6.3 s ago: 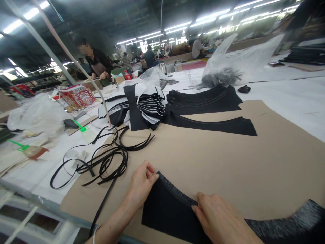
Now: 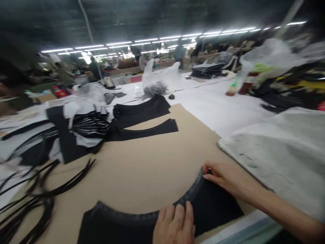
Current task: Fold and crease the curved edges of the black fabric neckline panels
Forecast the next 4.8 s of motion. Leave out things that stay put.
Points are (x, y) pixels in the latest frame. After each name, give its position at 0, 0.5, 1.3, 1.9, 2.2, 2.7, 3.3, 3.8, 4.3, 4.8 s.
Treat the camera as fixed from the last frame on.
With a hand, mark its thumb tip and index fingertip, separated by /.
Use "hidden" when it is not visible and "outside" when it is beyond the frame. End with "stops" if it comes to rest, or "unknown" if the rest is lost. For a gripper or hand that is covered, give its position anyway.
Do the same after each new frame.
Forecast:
black curved fabric neckline panel: (160, 227) (142, 243) (144, 230) (141, 229) (141, 228) (143, 227) (144, 228) (140, 229) stops
left hand: (194, 215)/(192, 203) (115, 226)/(126, 215) (78, 237)/(96, 215) (72, 240)/(92, 216) (75, 237)/(93, 215) (79, 236)/(96, 213) (78, 239)/(97, 214) (73, 240)/(92, 216) stops

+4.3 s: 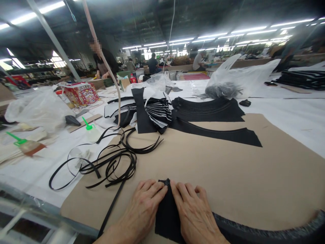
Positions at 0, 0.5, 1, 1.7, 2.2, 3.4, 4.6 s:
black curved fabric neckline panel: (235, 234) (233, 233) (242, 240) outside outside (247, 241) outside
left hand: (155, 198)/(170, 187) (155, 199)/(170, 187) (156, 198)/(170, 189) (179, 199)/(190, 198) (181, 195)/(192, 204) (183, 205)/(195, 203) (198, 211)/(209, 214)
right hand: (183, 206)/(170, 182) (180, 204)/(168, 181) (185, 203)/(171, 178) (197, 207)/(191, 201) (203, 208)/(194, 204) (204, 210)/(196, 209) (228, 227)/(225, 218)

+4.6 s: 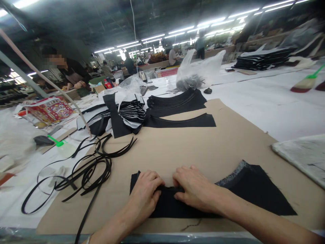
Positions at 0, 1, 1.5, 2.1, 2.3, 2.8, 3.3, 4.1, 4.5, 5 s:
black curved fabric neckline panel: (194, 204) (194, 204) (195, 203) (194, 208) (193, 209) (194, 209) (195, 210) (199, 213) (202, 214) (202, 214)
left hand: (157, 191)/(166, 190) (168, 192)/(177, 194) (166, 204)/(176, 190) (174, 199)/(181, 191) (176, 200)/(183, 197) (177, 200)/(185, 199) (182, 206)/(190, 197) (185, 206)/(189, 191) (191, 202)/(203, 204) (189, 223)/(201, 205)
right hand: (178, 195)/(177, 189) (182, 192)/(182, 199) (187, 197)/(179, 198) (192, 199)/(187, 190) (193, 201)/(191, 196) (198, 200)/(195, 200) (199, 200)/(193, 205) (208, 209)/(202, 198) (213, 204)/(209, 202) (217, 207)/(215, 211)

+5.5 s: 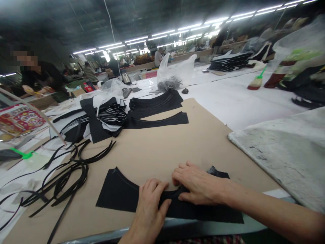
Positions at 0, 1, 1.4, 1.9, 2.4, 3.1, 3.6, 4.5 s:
left hand: (165, 199)/(170, 188) (172, 210)/(184, 194) (178, 197)/(184, 185) (185, 193)/(196, 192) (191, 198)/(196, 187) (197, 194)/(209, 190) (197, 197)/(207, 184) (200, 194)/(209, 184)
right hand: (182, 198)/(179, 188) (191, 191)/(194, 198) (196, 197)/(191, 187) (202, 188)/(203, 190) (208, 189)/(203, 184) (214, 186)/(212, 186) (219, 184)/(219, 187) (219, 184)/(214, 179)

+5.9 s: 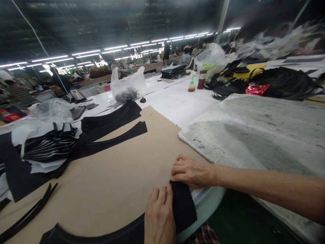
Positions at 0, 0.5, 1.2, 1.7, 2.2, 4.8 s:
black curved fabric neckline panel: (129, 235) (132, 232) (128, 236) outside outside (104, 223)
left hand: (161, 203)/(170, 183) (162, 202)/(171, 181) (161, 205)/(169, 182) (159, 212)/(164, 190) (154, 221)/(160, 199) unknown
right hand: (179, 179)/(174, 183) (187, 175)/(170, 176) (190, 179)/(172, 175) (180, 187)/(166, 185) (176, 196)/(162, 194) (121, 225)/(127, 212)

